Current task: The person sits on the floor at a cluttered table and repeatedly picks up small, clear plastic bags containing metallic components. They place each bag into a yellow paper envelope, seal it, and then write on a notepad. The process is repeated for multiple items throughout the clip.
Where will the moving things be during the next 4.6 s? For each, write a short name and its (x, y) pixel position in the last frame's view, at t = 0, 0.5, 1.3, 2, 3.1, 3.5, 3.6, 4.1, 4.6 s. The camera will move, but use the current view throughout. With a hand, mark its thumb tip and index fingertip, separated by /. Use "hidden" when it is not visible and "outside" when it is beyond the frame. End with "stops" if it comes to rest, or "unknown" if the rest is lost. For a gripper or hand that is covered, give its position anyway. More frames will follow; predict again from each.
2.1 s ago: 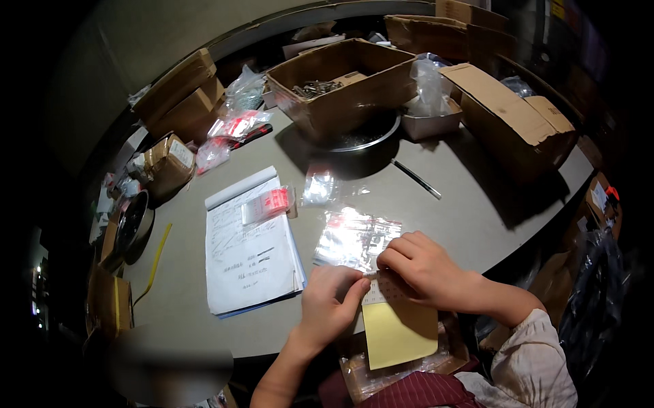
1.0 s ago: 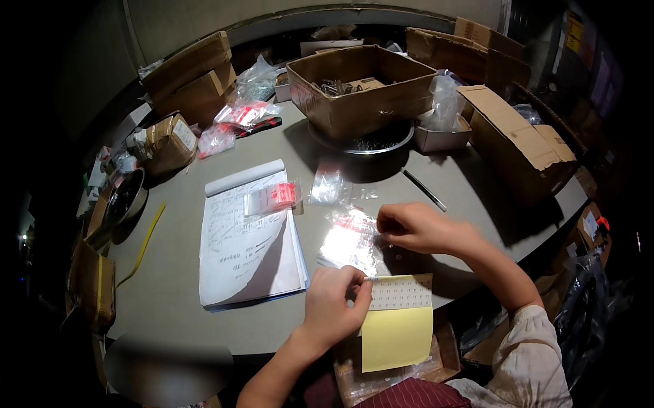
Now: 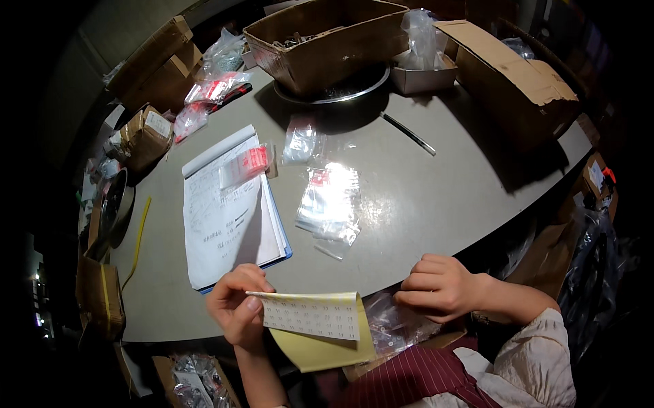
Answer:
yellow-backed sheet of number stickers: (317, 326) (389, 300) (385, 288) (380, 310) (372, 322) (344, 332) (341, 327) (359, 287) (361, 301)
small clear zip bag: hidden hidden (344, 206) (368, 206) (380, 218) (409, 308) (408, 318) hidden hidden
left hand: (258, 303)/(260, 290) (349, 262)/(347, 256) (340, 254)/(340, 254) (367, 263)/(367, 255) (375, 271)/(376, 267) (308, 289)/(314, 289) (297, 283)/(305, 282) (333, 268)/(321, 245) (336, 264)/(335, 261)
right hand: (412, 298)/(405, 291) (365, 261)/(361, 246) (374, 213)/(350, 194) (384, 206)/(386, 198) (392, 221)/(380, 199) (429, 299)/(413, 290) (426, 309)/(410, 293) (384, 261)/(373, 229) (387, 255)/(385, 249)

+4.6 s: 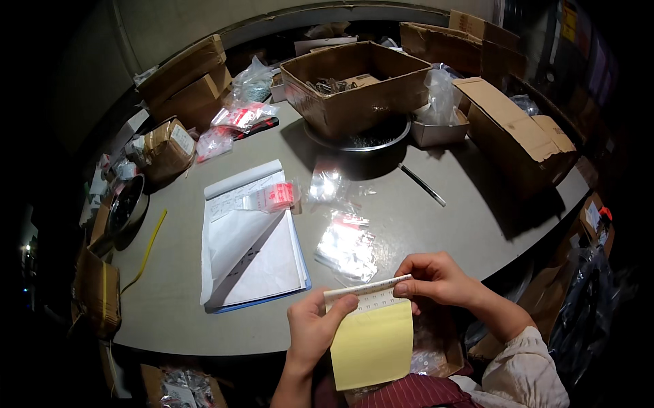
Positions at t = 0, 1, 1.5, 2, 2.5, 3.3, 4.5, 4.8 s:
yellow-backed sheet of number stickers: (371, 333) (365, 326) (415, 333) (387, 340) (373, 346) (380, 332) stops
small clear zip bag: hidden hidden (374, 277) (401, 292) hidden hidden hidden hidden
left hand: (350, 298)/(349, 295) (351, 301)/(345, 296) (397, 331)/(394, 322) (365, 339)/(359, 329) (371, 315)/(364, 304) (361, 318)/(362, 303) (368, 301)/(352, 309) (366, 301)/(354, 304)
right hand: (398, 292)/(397, 287) (404, 300)/(401, 291) (394, 278)/(392, 272) (408, 295)/(406, 278) (420, 281)/(418, 272) (432, 305)/(430, 292) (400, 296)/(399, 287) (400, 291)/(400, 282)

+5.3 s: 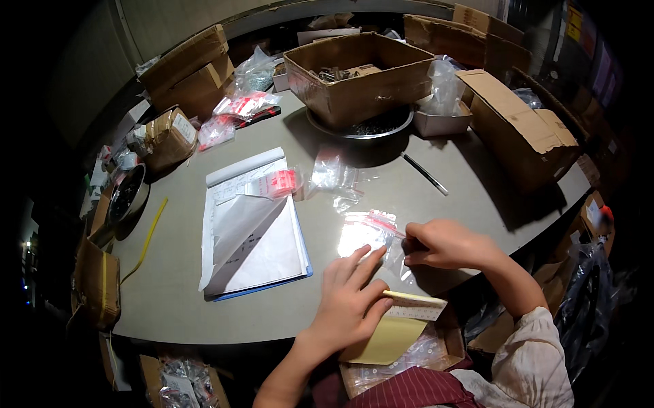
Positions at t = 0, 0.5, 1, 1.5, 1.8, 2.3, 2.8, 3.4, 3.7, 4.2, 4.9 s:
yellow-backed sheet of number stickers: (393, 327) (394, 331) (357, 313) (375, 317) (372, 317) (376, 317) (344, 317) (390, 318) (391, 319) (388, 328) (390, 318)
small clear zip bag: (402, 259) (396, 255) (424, 333) hidden hidden hidden hidden hidden hidden hidden hidden
small clear zip bag: hidden hidden hidden hidden hidden (389, 241) (427, 281) hidden hidden hidden hidden
left hand: (387, 301)/(381, 291) (389, 306)/(383, 297) (322, 302)/(326, 289) (343, 291)/(341, 288) (340, 289)/(335, 295) (346, 293)/(340, 296) (311, 289)/(307, 277) (366, 292)/(360, 298) (370, 294)/(363, 299) (366, 286)/(361, 298) (360, 287)/(356, 298)
right hand: (407, 258)/(411, 247) (399, 253)/(399, 238) (423, 315)/(423, 298) (418, 280)/(416, 269) (416, 279)/(413, 268) (401, 240)/(392, 225) (434, 287)/(440, 261) (401, 296)/(403, 281) (403, 293)/(403, 282) (406, 306)/(399, 294) (426, 243)/(429, 231)

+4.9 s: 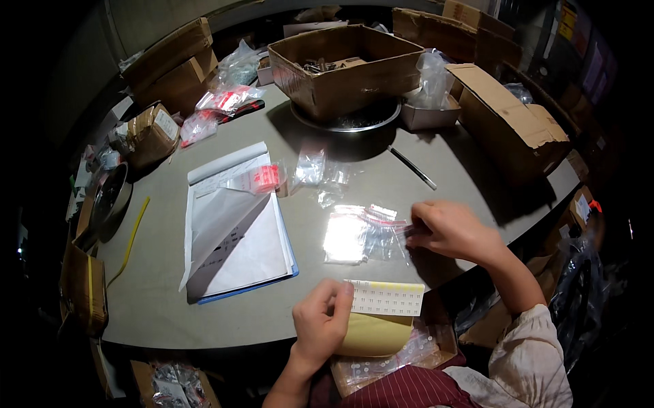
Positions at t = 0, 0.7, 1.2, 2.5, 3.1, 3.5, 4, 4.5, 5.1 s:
yellow-backed sheet of number stickers: (380, 317) (353, 327) (365, 322) (374, 322) (363, 319) (308, 334) (358, 329) (379, 321) (378, 312)
small clear zip bag: (395, 243) (414, 265) hidden hidden hidden hidden hidden hidden hidden
small clear zip bag: hidden hidden hidden (379, 226) (399, 257) (410, 282) hidden hidden hidden
left hand: (348, 286)/(345, 297) (309, 297)/(312, 301) (325, 295)/(325, 298) (345, 288)/(344, 296) (313, 295)/(317, 298) (237, 308)/(247, 310) (305, 292)/(312, 291) (353, 287)/(355, 286) (342, 283)/(343, 283)
right hand: (415, 239)/(418, 227) (417, 257)/(421, 240) (402, 289)/(397, 276) (388, 230)/(394, 218) (396, 243)/(394, 232) (409, 252)/(417, 223) (411, 280)/(407, 267) (371, 289)/(370, 278) (394, 196)/(395, 193)

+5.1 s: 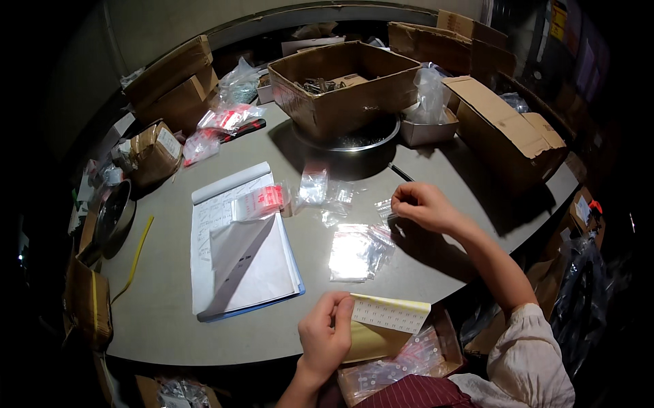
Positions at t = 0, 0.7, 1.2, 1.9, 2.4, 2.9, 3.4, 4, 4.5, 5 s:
yellow-backed sheet of number stickers: (383, 326) (353, 337) (358, 330) (385, 340) (372, 332) (374, 335) (371, 333) (367, 328) (367, 328) (336, 342)
small clear zip bag: (386, 212) (421, 243) hidden hidden hidden hidden hidden hidden hidden hidden
small clear zip bag: hidden hidden hidden hidden hidden hidden hidden (391, 249) (383, 245) (405, 278)
left hand: (347, 300)/(348, 300) (293, 306)/(301, 309) (304, 308)/(308, 306) (358, 315)/(356, 318) (357, 310)/(353, 306) (359, 307)/(351, 307) (355, 302)/(348, 303) (347, 312)/(337, 294) (340, 310)/(332, 296) (289, 314)/(286, 302)
right hand: (395, 213)/(395, 210) (427, 246)/(422, 224) (415, 324)/(406, 283) (404, 303)/(395, 300) (391, 298)/(389, 286) (391, 298)/(386, 287) (397, 303)/(391, 290) (403, 254)/(411, 241) (389, 245)/(387, 236) (419, 286)/(423, 264)

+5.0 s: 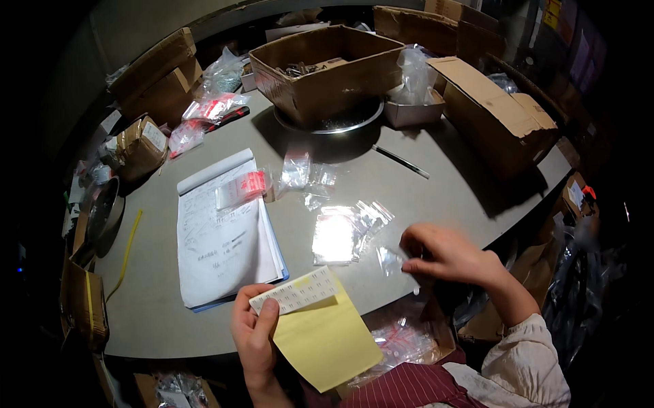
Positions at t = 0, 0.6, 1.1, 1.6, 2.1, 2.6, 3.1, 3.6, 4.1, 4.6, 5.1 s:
yellow-backed sheet of number stickers: (321, 328) (365, 320) (362, 323) (359, 313) (359, 310) (350, 306) (333, 309) (371, 323) (366, 331) (364, 316) (363, 313)
small clear zip bag: hidden hidden hidden (368, 215) (358, 224) (373, 216) (397, 336) hidden hidden hidden hidden
small clear zip bag: hidden hidden hidden hidden hidden hidden hidden hidden hidden (373, 232) (358, 221)
left hand: (272, 300)/(270, 288) (347, 289)/(344, 286) (344, 287)/(340, 284) (336, 284)/(332, 280) (334, 283)/(330, 273) (316, 289)/(314, 276) (284, 291)/(288, 279) (346, 294)/(343, 291) (333, 283)/(334, 289) (327, 286)/(328, 291) (324, 287)/(325, 288)
right hand: (405, 269)/(410, 246) (383, 295)/(366, 274) (379, 296)/(363, 282) (378, 220)/(383, 209) (364, 216)/(364, 207) (384, 218)/(379, 197) (421, 326)/(409, 320) (367, 290)/(359, 277) (371, 286)/(360, 270) (384, 231)/(396, 216) (362, 233)/(359, 219)

